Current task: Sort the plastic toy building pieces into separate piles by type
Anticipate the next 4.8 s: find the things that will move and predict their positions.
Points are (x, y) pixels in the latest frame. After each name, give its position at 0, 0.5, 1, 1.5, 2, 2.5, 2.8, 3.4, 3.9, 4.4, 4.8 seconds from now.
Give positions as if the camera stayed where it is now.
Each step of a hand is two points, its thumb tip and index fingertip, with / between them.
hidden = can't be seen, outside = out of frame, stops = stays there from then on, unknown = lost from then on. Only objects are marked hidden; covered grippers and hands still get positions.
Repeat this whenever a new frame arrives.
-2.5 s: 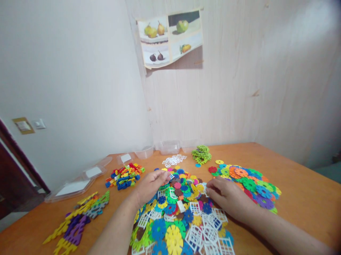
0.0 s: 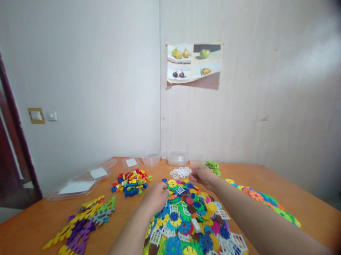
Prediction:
small white brick: (196, 225) (196, 225) (196, 212) (183, 189) (153, 180) (142, 185) (147, 188) stops
left hand: (167, 191)/(167, 193) (167, 191)/(168, 192) (170, 190)/(170, 192) (186, 195)/(188, 190) (154, 182)/(154, 184) (140, 187)/(140, 188) (138, 189)/(138, 187) (140, 188)/(140, 186) (142, 187)/(142, 186) (149, 187)/(151, 189) (156, 191)/(157, 194)
right hand: (189, 170)/(189, 170) (195, 209)/(198, 210) (199, 214)/(205, 223) (184, 186)/(188, 197) (189, 183)/(192, 191) (195, 178)/(197, 186) (196, 177)/(198, 185) (195, 179)/(197, 185) (204, 195)/(202, 196) (205, 199)/(203, 198) (203, 201)/(203, 200)

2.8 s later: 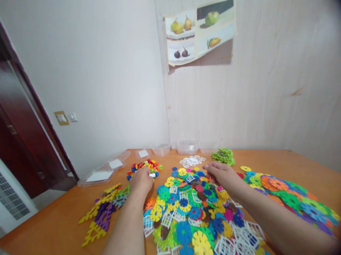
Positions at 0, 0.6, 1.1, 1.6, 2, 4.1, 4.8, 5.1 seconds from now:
left hand: (149, 177)/(150, 176) (152, 176)/(151, 174) (152, 175)/(153, 175) (160, 175)/(162, 177) (166, 179)/(167, 181) (144, 172)/(144, 171) (175, 177)/(176, 176) (186, 183)/(185, 181)
right hand: (204, 165)/(207, 173) (204, 167)/(206, 173) (215, 183)/(213, 183) (216, 187)/(214, 186) (214, 188)/(214, 187) (203, 168)/(209, 175) (201, 186)/(200, 186) (201, 190)/(200, 194)

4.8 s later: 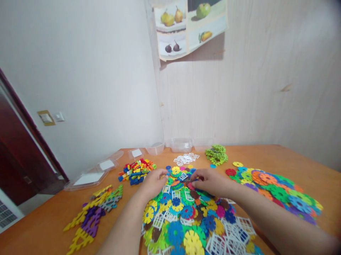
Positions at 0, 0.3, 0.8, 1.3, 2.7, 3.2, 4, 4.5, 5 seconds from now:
dark green snowflake disc: hidden hidden hidden hidden hidden hidden hidden (243, 163) (262, 175)
left hand: (168, 177)/(169, 175) (179, 182)/(178, 180) (183, 180)/(183, 178) (173, 167)/(175, 169) (179, 181)/(180, 181) (180, 170)/(183, 176) (184, 180)/(184, 181) (181, 183)/(182, 182) (181, 179)/(182, 178)
right hand: (194, 185)/(193, 184) (194, 189)/(193, 193) (200, 184)/(199, 186) (194, 185)/(188, 182) (190, 191)/(183, 187) unknown

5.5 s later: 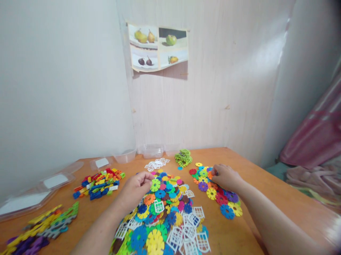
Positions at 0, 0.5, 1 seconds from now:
light green snowflake disc: (155, 185) (165, 191) (187, 179)
left hand: (152, 183)/(153, 181) (163, 189)/(164, 186) (158, 183)/(158, 181)
right hand: (214, 177)/(214, 176) (181, 186)/(179, 183) (190, 176)/(188, 179)

